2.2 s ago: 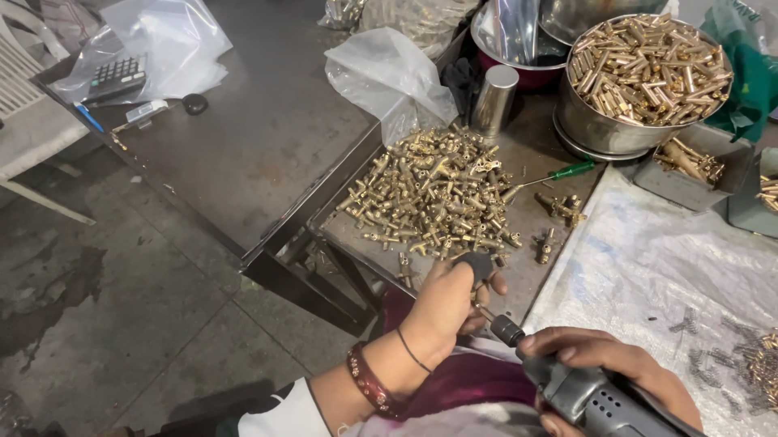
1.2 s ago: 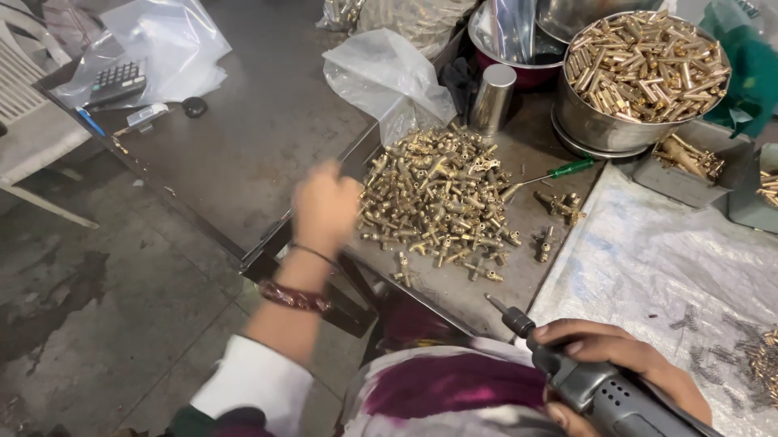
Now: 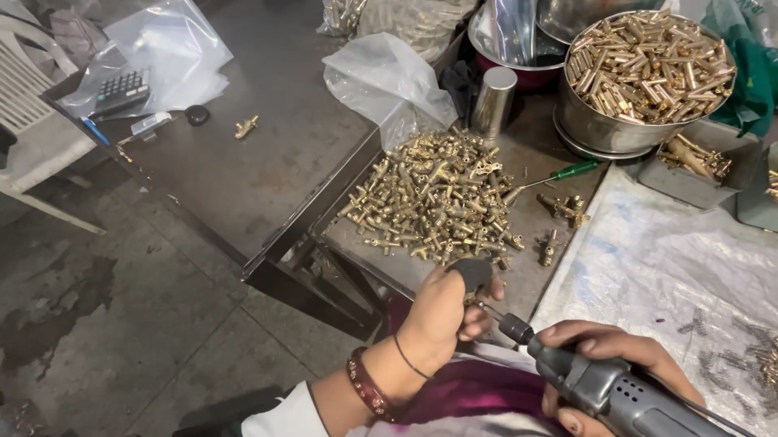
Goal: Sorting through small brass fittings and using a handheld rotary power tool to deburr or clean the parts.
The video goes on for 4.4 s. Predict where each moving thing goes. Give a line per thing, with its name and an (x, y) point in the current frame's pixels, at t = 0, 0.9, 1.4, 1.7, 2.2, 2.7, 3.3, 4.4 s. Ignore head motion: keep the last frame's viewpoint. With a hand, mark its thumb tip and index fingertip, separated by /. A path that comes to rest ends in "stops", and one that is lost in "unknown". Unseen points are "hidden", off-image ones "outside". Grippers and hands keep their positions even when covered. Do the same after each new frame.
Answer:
grey handheld rotary tool: (620, 393) (559, 424) (576, 419) (567, 429) outside (650, 434) (674, 412) (667, 367)
small brass valve fitting: (473, 299) (482, 317) (317, 202) (244, 152) hidden hidden (197, 131) (197, 131)
small brass valve fitting: hidden hidden hidden hidden hidden (471, 305) (506, 302) (504, 316)
left hand: (476, 270)/(488, 282) (486, 290)/(498, 311) (383, 251)/(377, 246) (372, 249)/(384, 231) (364, 266)/(379, 236) (464, 280)/(466, 292) (495, 270)/(508, 291) (491, 292)/(516, 289)
right hand: (554, 399)/(582, 343) (563, 436)/(523, 401) (552, 427)/(541, 381) outside/(536, 395) (539, 430)/(553, 379) (561, 430)/(587, 361) (600, 418)/(624, 350) (636, 386)/(610, 322)

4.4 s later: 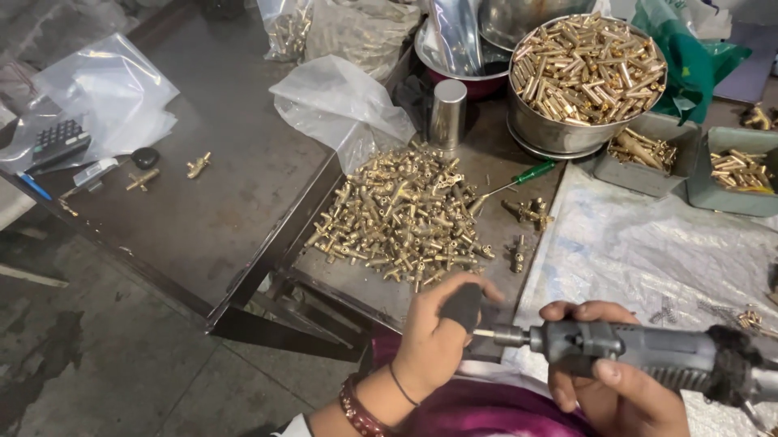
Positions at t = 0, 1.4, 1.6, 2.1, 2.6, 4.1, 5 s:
grey handheld rotary tool: (638, 352) (614, 404) (603, 385) (611, 376) (629, 358) (605, 406) (617, 379)
small brass valve fitting: (469, 330) hidden (99, 208) stops
small brass valve fitting: hidden (443, 302) (466, 316) (451, 311) (456, 317) (196, 164) (196, 164)
small brass valve fitting: hidden hidden hidden hidden hidden (405, 278) (454, 302)
left hand: (464, 300)/(488, 294) (436, 288)/(456, 276) (454, 288)/(474, 301) (453, 275)/(470, 297) (453, 283)/(480, 291) (395, 265)/(404, 245) (450, 263)/(472, 287)
right hand: (611, 375)/(581, 314) (543, 413)/(560, 346) (547, 395)/(559, 330) (551, 400)/(555, 331) (588, 383)/(571, 313) (535, 414)/(542, 357) (560, 398)/(569, 333)

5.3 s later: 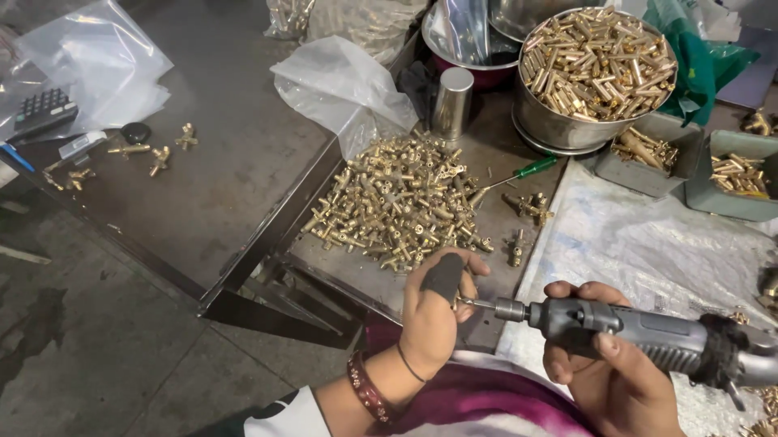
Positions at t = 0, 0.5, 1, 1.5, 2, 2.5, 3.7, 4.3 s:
grey handheld rotary tool: (638, 335) (637, 334) (618, 360) (583, 392) (615, 380) (620, 375) (591, 403) (607, 394)
small brass valve fitting: (457, 299) (460, 298) (318, 231) (180, 165) stops
small brass valve fitting: hidden hidden hidden hidden (447, 302) (462, 298) (471, 307) (464, 301)
left hand: (450, 256)/(479, 273) (454, 269)/(482, 269) (374, 254)/(382, 220) (447, 274)/(443, 242) (448, 282)/(463, 272) (464, 261)/(480, 290) (479, 284)/(494, 306) (466, 268)/(487, 286)
right hand: (607, 344)/(585, 291) (605, 338)/(583, 292) (564, 376)/(563, 314) (522, 405)/(529, 346) (551, 393)/(564, 325) (564, 391)/(572, 327) (531, 405)/(546, 365) (541, 397)/(563, 348)

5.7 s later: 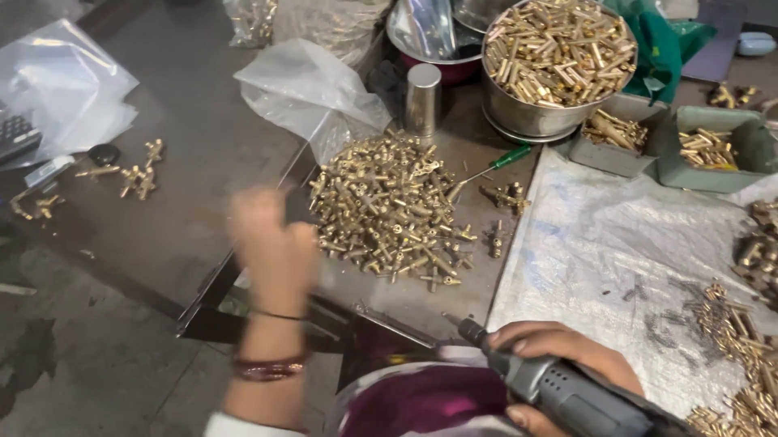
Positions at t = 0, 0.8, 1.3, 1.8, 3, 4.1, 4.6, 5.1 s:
grey handheld rotary tool: (565, 393) (540, 423) (577, 391) (593, 379) (611, 332) (587, 347) (588, 346) (581, 344)
small brass valve fitting: hidden hidden (413, 262) (439, 305) (437, 311) (138, 148) stops
small brass valve fitting: hidden hidden hidden hidden hidden (424, 266) (436, 284) (440, 293)
left hand: (303, 221)/(299, 206) (452, 318)/(449, 289) (415, 261)/(436, 243) (442, 273)/(455, 300) (423, 301)/(452, 282) (400, 303)/(418, 279) (413, 283)/(423, 271) (435, 260)/(448, 269)
right hand: (504, 407)/(515, 352) (490, 431)/(495, 380) (515, 399)/(526, 349) (532, 393)/(537, 334) (569, 345)/(545, 292) (537, 371)/(534, 309) (532, 371)/(534, 307) (523, 364)/(534, 300)

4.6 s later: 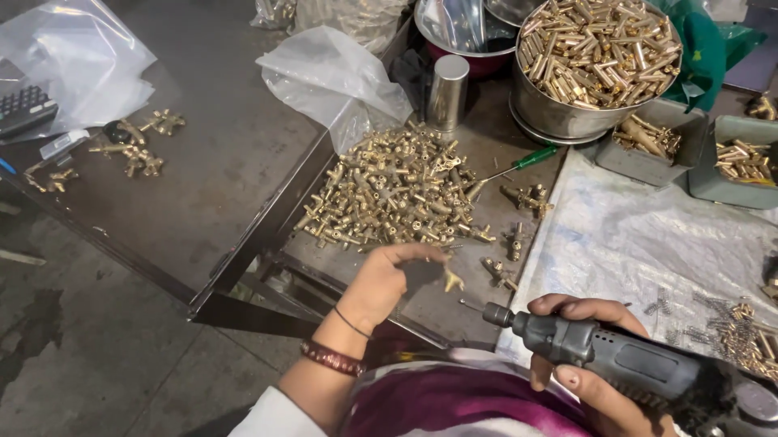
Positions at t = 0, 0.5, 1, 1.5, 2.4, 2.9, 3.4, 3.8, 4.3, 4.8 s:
grey handheld rotary tool: (626, 358) (618, 355) (599, 365) (564, 387) (607, 359) (626, 370) (625, 285) (620, 285) (618, 284) (623, 274)
small brass valve fitting: (452, 279) (458, 289) (457, 284) (458, 288) (232, 138) (178, 137) stops
small brass valve fitting: hidden hidden hidden hidden hidden hidden (493, 278) (463, 212) (480, 183) (448, 257)
left hand: (435, 278)/(446, 266) (462, 256)/(474, 266) (454, 239)/(468, 269) (459, 254)/(474, 276) (310, 186)/(305, 149) (492, 269)/(502, 264) (473, 285)/(486, 280) (465, 226)/(483, 211) (479, 208)/(493, 206) (458, 237)/(462, 244)
right hand: (563, 379)/(568, 313) (554, 370)/(570, 306) (541, 377)/(555, 326) (512, 387)/(521, 343) (544, 361)/(565, 313) (564, 363)/(592, 317) (578, 289)/(595, 248) (580, 282)/(574, 261) (579, 281)/(574, 262) (573, 278)/(575, 247)

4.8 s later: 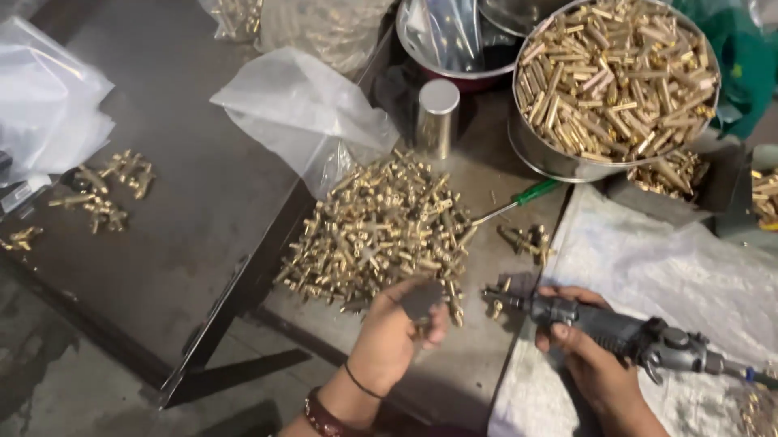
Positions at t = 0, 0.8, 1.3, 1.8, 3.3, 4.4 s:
grey handheld rotary tool: (614, 330) (520, 374) (511, 416) (518, 346) (501, 383) (493, 400)
small brass valve fitting: (422, 325) (350, 272) (334, 295) (341, 262) (128, 135) (128, 135)
small brass valve fitting: hidden hidden hidden hidden (375, 293) (349, 296)
left hand: (434, 299)/(439, 305) (373, 244)/(397, 268) (371, 260)/(387, 283) (364, 246)/(385, 245) (385, 262)/(392, 276) (347, 254)/(366, 261)
right hand: (561, 332)/(564, 294) (454, 392)/(484, 315) (443, 416)/(475, 342) (462, 349)/(479, 293) (431, 387)/(457, 321) (425, 400)/(449, 328)

